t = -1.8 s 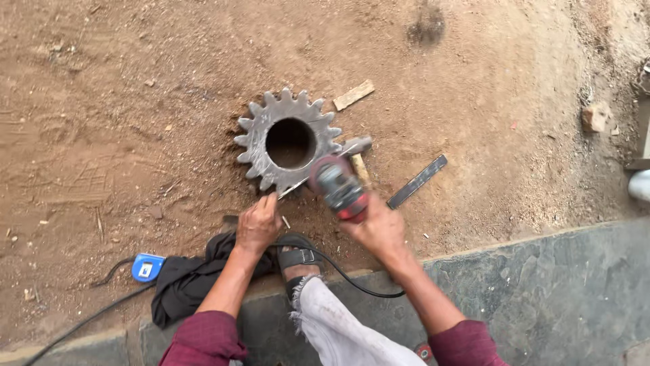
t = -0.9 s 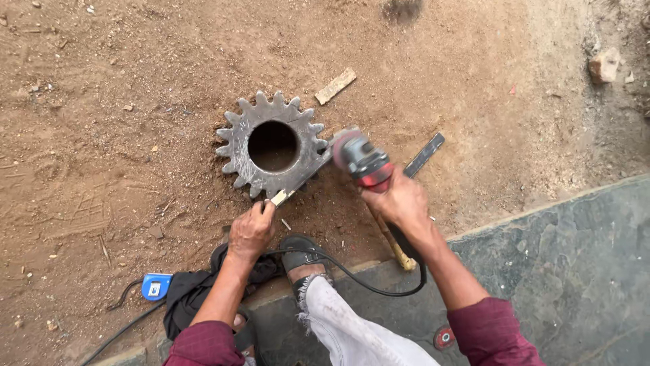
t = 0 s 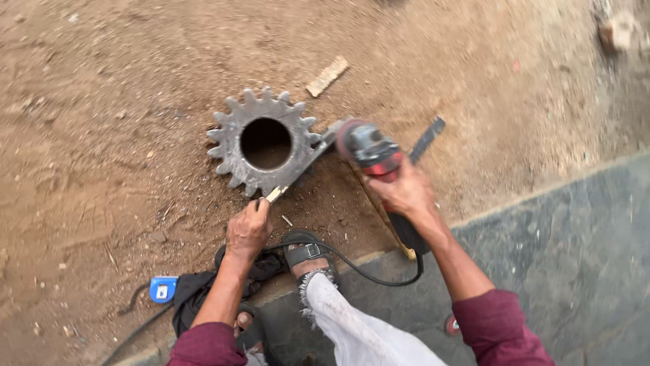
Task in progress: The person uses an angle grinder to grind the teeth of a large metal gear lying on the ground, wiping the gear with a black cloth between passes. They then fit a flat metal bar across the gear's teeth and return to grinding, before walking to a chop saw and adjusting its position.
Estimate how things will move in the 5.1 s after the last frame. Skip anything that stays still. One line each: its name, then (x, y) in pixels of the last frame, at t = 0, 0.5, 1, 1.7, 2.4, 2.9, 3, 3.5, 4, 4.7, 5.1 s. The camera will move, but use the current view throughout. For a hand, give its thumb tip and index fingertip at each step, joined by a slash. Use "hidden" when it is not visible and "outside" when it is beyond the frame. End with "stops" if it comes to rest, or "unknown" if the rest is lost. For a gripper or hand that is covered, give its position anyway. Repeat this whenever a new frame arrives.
red and black angle grinder: (384, 171) (364, 225) (395, 182) (403, 173) (389, 205) (437, 224) (444, 226) (439, 234) (443, 228) (445, 235) (447, 240)
flat metal bar with a yellowish end: (300, 171) (371, 216) (359, 218) (349, 208) (346, 206) (337, 196) (355, 201) (397, 207) (380, 223) stops
black cloth: (207, 290) (207, 290) (207, 290) (207, 290) (207, 290) (207, 290) (207, 290) (207, 290) (253, 295) (324, 204) (302, 227)
left hand: (272, 213)/(271, 212) (299, 220)/(290, 225) (296, 219)/(289, 223) (304, 223)/(292, 217) (303, 224)/(303, 230) (355, 223)/(352, 215) (340, 215)/(333, 202) (304, 209)/(288, 201) (268, 279)/(257, 273) (310, 212)/(278, 204) (284, 229)/(272, 229)
right hand: (378, 189)/(402, 168) (355, 242)/(370, 213) (380, 193)/(400, 173) (385, 185)/(409, 162) (380, 219)/(393, 198) (421, 226)/(443, 219) (429, 225)/(451, 219) (424, 232)/(442, 227) (432, 226)/(442, 219) (436, 232)/(448, 228) (436, 235)/(444, 230)

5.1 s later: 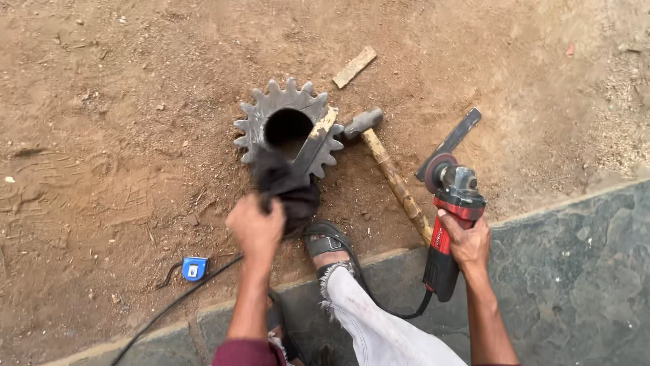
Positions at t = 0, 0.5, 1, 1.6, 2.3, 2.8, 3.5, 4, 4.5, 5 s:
red and black angle grinder: (454, 219) (449, 218) (447, 220) (445, 216) (394, 170) (364, 161) (365, 159) (360, 165) (364, 158) (366, 162)
flat metal bar with a yellowish end: (309, 149) (309, 149) (308, 148) (300, 168) (294, 173) (284, 184) (283, 186) (275, 185) (275, 188) (280, 181)
black cloth: (285, 190) (277, 195) (273, 179) (288, 210) (301, 233) (296, 237) stops
left hand: (276, 198)/(265, 199) (288, 205)/(275, 202) (301, 192)/(272, 178) (294, 205)/(279, 195) (306, 201)/(303, 200) (307, 200)/(307, 203) (310, 201)/(308, 201) (312, 198)/(309, 191) (311, 198)/(314, 198) (314, 200)/(311, 197)
right hand: (441, 213)/(453, 209) (437, 214)/(454, 209) (436, 215)/(450, 209) (430, 213)/(448, 206) (373, 179)/(403, 149) (353, 175)/(376, 151) (351, 167)/(375, 150) (347, 178)/(365, 145) (353, 171)/(378, 147) (354, 176)/(380, 149)

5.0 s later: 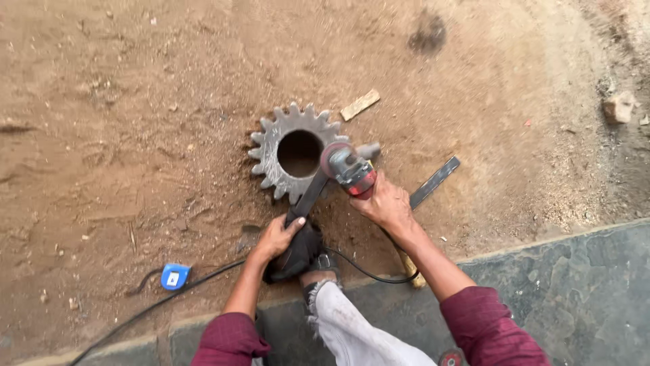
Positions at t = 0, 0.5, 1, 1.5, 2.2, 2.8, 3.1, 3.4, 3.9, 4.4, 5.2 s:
red and black angle grinder: (363, 188) (356, 205) (365, 195) (359, 210) (363, 192) (372, 202) (360, 217) (360, 224) (361, 206) (363, 186) (379, 185)
flat metal bar with a yellowish end: (314, 189) (308, 198) (311, 193) (310, 200) (312, 198) (319, 198) (315, 204) (319, 191) (314, 195) (314, 196) (318, 191)
left hand: (309, 218)/(303, 216) (306, 217)/(301, 217) (307, 216)/(304, 216) (307, 215)/(304, 216) (309, 218)/(305, 218) (310, 222)/(307, 220) (310, 222)/(306, 219) (308, 223)/(304, 224) (307, 223)/(301, 224) (305, 222)/(300, 220) (290, 223)/(282, 220)
right hand: (351, 199)/(375, 178) (349, 218)/(371, 192) (352, 209)/(371, 190) (349, 225)/(369, 198) (353, 204)/(373, 179) (362, 215)/(384, 198) (350, 228)/(367, 210) (347, 234)/(367, 209) (352, 222)/(373, 205) (352, 200)/(379, 183) (370, 199)/(394, 180)

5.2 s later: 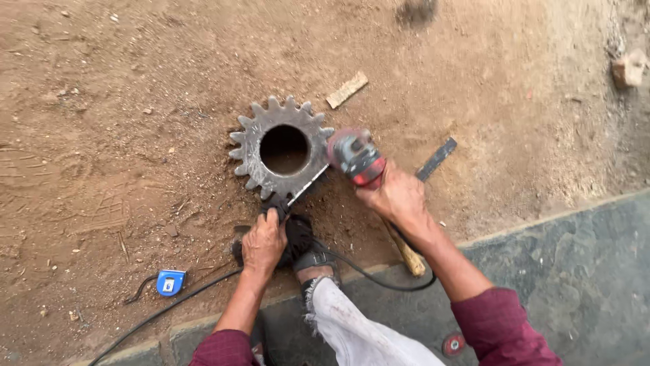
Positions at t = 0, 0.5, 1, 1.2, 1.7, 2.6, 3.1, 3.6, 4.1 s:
red and black angle grinder: (371, 176) (353, 200) (366, 194) (366, 194) (354, 215) (351, 193) (346, 207) (341, 189) (354, 162)
right hand: (361, 192)/(386, 169) (344, 215)/(373, 182) (356, 207)/(383, 185) (354, 207)/(379, 183) (344, 227)/(367, 204) (341, 210)/(366, 188) (336, 219)/(357, 195) (330, 204)/(359, 181) (339, 176)/(364, 159)

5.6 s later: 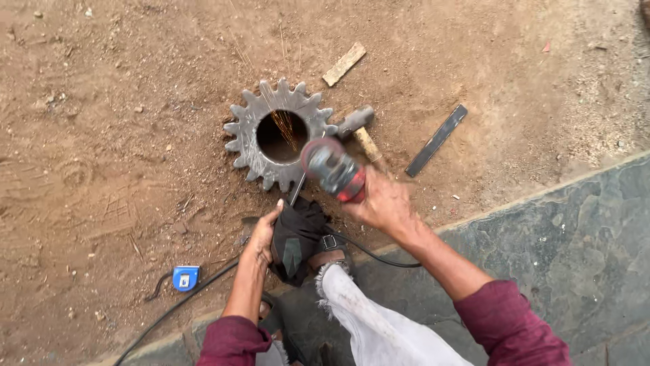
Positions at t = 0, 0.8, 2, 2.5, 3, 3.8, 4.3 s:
red and black angle grinder: (351, 188) (348, 190) (365, 197) (365, 188) (359, 189) (387, 204) (394, 203)
flat metal bar with a yellowish end: (305, 173) (301, 171) (311, 177) (309, 174) (306, 174) (306, 158) (308, 167)
black cloth: (296, 240) (294, 241) (300, 240) (300, 241) (303, 241) (299, 222) (298, 214)
left hand: (282, 203)/(298, 211) (281, 203)/(300, 207) (286, 205)/(303, 212) (285, 205)/(303, 213) (286, 203)/(310, 209) (285, 201)/(270, 205) (302, 219)/(270, 208)
right hand: (344, 203)/(361, 171) (340, 207)/(353, 170) (349, 210)/(366, 182) (347, 198)/(364, 173) (343, 203)/(358, 175) (368, 213)/(384, 196) (376, 209)/(391, 195)

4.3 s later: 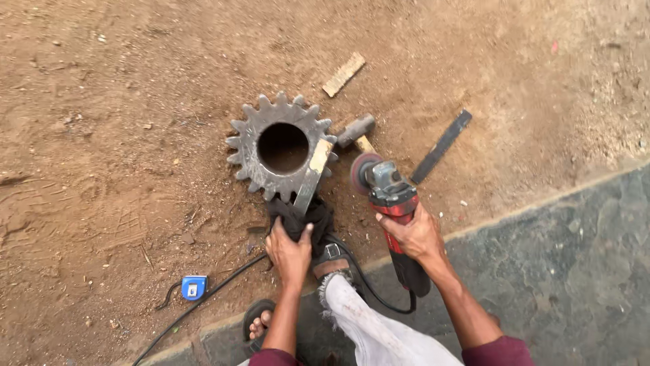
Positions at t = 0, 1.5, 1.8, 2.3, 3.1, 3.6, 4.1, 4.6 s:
red and black angle grinder: (398, 211) (368, 185) (377, 155) (367, 155) (369, 141) (365, 144) (360, 154) (363, 162)
left hand: (308, 228)/(276, 218) (310, 204)/(298, 203) (311, 202)/(300, 202) (310, 197)/(304, 194) stops
right hand: (380, 218)/(396, 203) (359, 197)/(375, 166) (365, 171)/(389, 143) (359, 164)/(378, 141) (350, 155)/(378, 124) (351, 158)/(376, 135) (346, 168)/(371, 141) (349, 180)/(373, 150)

